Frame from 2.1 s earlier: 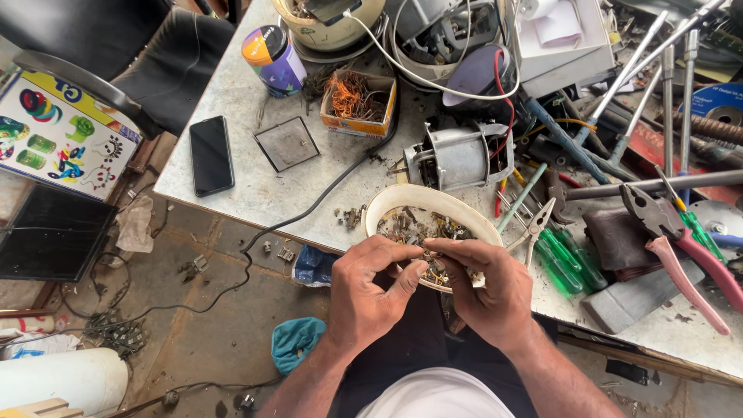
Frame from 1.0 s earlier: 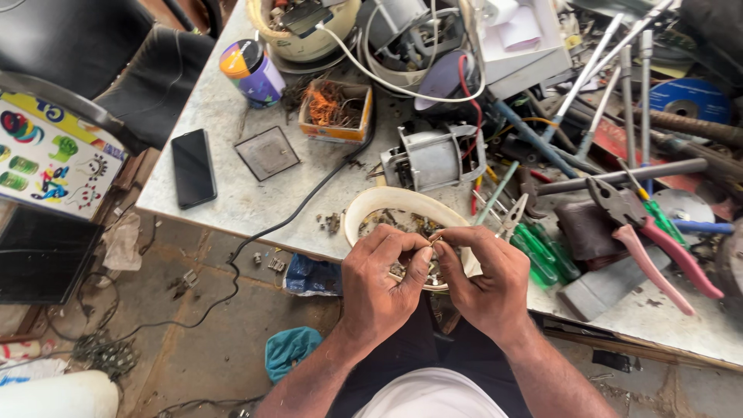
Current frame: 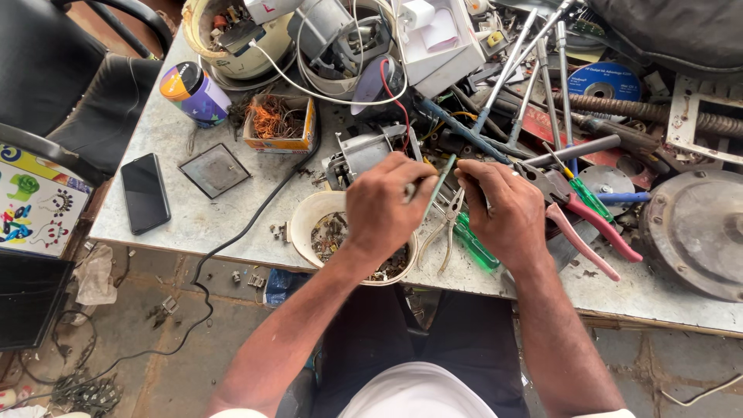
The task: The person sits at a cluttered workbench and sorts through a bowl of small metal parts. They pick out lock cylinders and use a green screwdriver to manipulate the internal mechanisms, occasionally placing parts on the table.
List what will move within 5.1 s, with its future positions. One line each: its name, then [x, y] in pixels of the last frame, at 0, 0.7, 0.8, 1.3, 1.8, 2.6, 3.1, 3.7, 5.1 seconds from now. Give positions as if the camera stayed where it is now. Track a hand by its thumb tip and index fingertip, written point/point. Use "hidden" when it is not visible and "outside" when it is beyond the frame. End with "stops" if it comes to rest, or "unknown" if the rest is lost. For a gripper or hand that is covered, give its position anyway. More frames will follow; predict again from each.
left hand: [437, 176]/[433, 174] [212, 196]/[207, 195] [211, 193]/[206, 193] [250, 224]/[247, 221] [265, 239]/[261, 231] [354, 258]/[358, 254] [356, 248]/[360, 247] [209, 182]/[209, 175] [354, 248]/[351, 251]
right hand: [461, 178]/[463, 163] [459, 262]/[465, 255] [458, 261]/[463, 255] [460, 260]/[467, 252] [457, 261]/[461, 254] [456, 265]/[460, 256] stops

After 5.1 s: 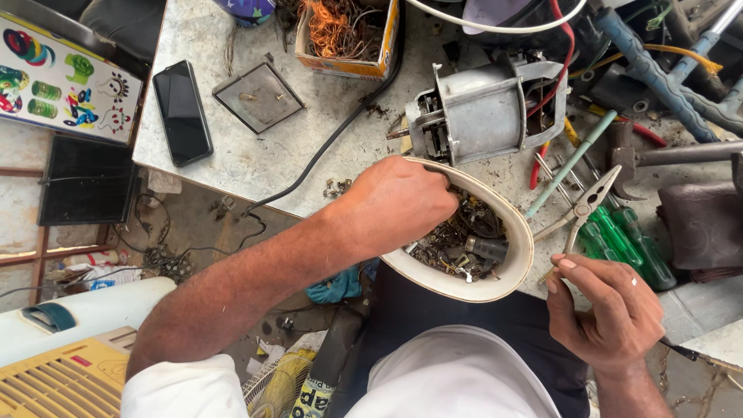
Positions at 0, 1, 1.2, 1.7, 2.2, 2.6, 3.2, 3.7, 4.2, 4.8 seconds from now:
left hand: [423, 212]/[418, 214] [409, 216]/[414, 218] [410, 206]/[421, 201] [424, 214]/[434, 209] [424, 229]/[420, 233] [424, 225]/[418, 229] [424, 229]/[433, 221] [439, 227]/[447, 228] [426, 233]/[423, 235] [252, 119]/[244, 119]

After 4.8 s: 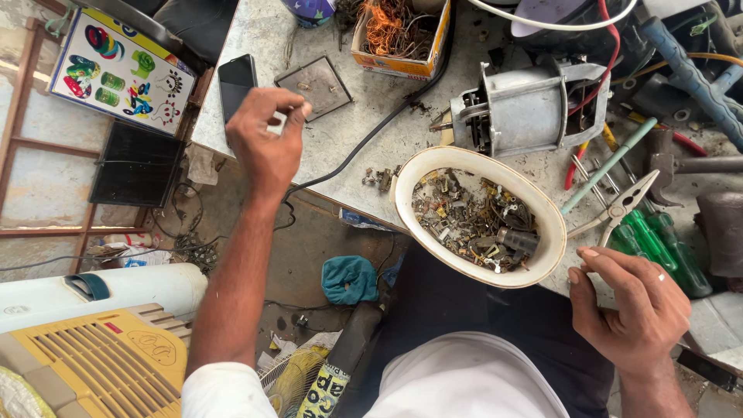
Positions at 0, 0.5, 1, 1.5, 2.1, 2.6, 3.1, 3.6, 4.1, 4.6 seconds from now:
left hand: [309, 104]/[302, 103] [321, 92]/[316, 88] [372, 172]/[376, 163] [390, 175]/[395, 168] [442, 189]/[451, 178] [438, 199]/[448, 180] [435, 195]/[443, 180] [436, 182]/[450, 169] [433, 184]/[436, 180] [419, 173]/[427, 164]
right hand: [575, 265]/[591, 256] [579, 263]/[594, 251] [579, 264]/[597, 254] [579, 261]/[596, 253] [613, 276]/[608, 291] [581, 271]/[603, 286] [575, 268]/[602, 287] stops

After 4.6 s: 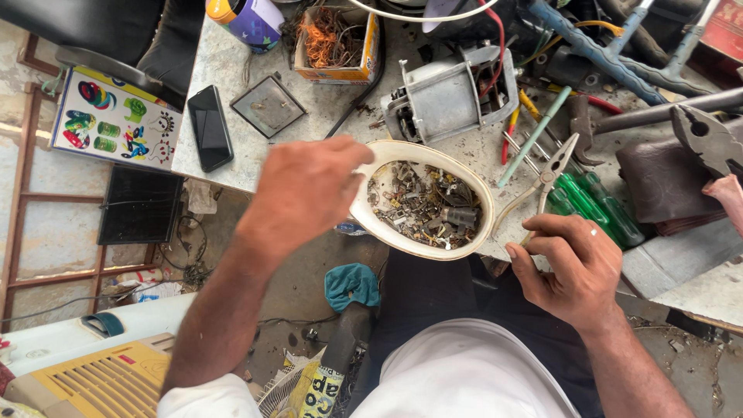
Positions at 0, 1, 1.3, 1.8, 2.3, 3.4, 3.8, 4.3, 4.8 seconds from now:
left hand: [355, 175]/[361, 166] [330, 159]/[329, 149] [387, 184]/[405, 174] [384, 179]/[388, 178] [398, 184]/[404, 179] [387, 200]/[390, 198] [387, 182]/[395, 177] [395, 188]/[396, 188] [404, 191]/[410, 174]

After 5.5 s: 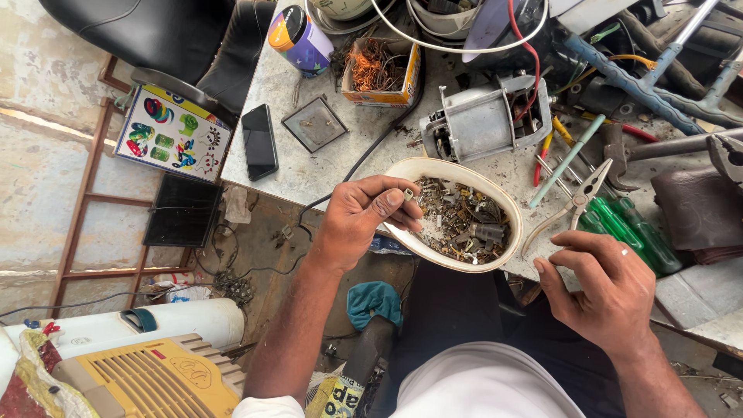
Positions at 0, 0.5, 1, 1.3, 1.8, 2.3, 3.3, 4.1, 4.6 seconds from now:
small square metal clip: [407, 194] [443, 253] hidden hidden hidden hidden hidden hidden hidden
left hand: [399, 195]/[415, 191] [448, 262]/[443, 246] [561, 188]/[578, 190] [553, 152]/[583, 144] [411, 204]/[405, 192] [415, 255]/[406, 209] [450, 269]/[415, 230] [450, 268]/[414, 232] [446, 260]/[414, 233]
right hand: [538, 261]/[558, 263] [544, 260]/[563, 264] [584, 266]/[616, 267] [581, 265]/[612, 265] [545, 257]/[529, 242] [503, 241]/[496, 227] [465, 222]/[447, 210] [500, 248]/[493, 243] [487, 259]/[481, 251]

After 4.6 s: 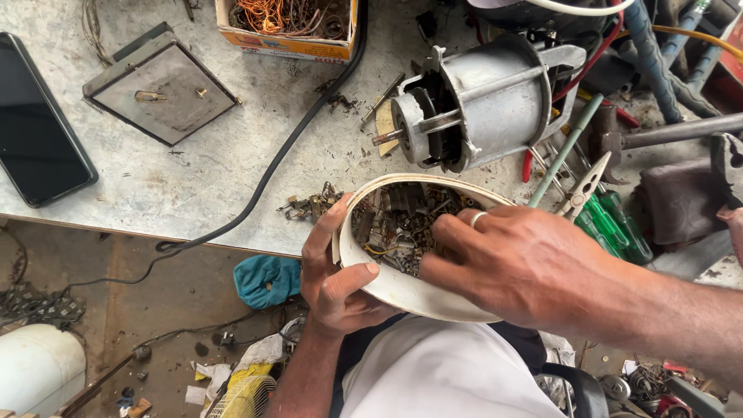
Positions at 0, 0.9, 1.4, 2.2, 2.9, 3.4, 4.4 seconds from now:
cream oval bowl of small metal parts: [432, 246] [429, 243] [434, 246] [447, 269] stops
small dark metal fitting: hidden hidden hidden [446, 267] [479, 367] [461, 346] [464, 329]
left hand: [419, 291]/[374, 264] [421, 292]/[374, 262] [428, 293]/[378, 259] [445, 321]/[400, 256] [473, 381]/[468, 367] [458, 364]/[455, 336] [443, 329]/[462, 306]
right hand: [461, 273]/[454, 265] [471, 252]/[441, 235] [465, 242]/[440, 231] [465, 283]/[458, 269] [489, 373]/[505, 364] [676, 283]/[721, 289] [685, 261]/[693, 247]

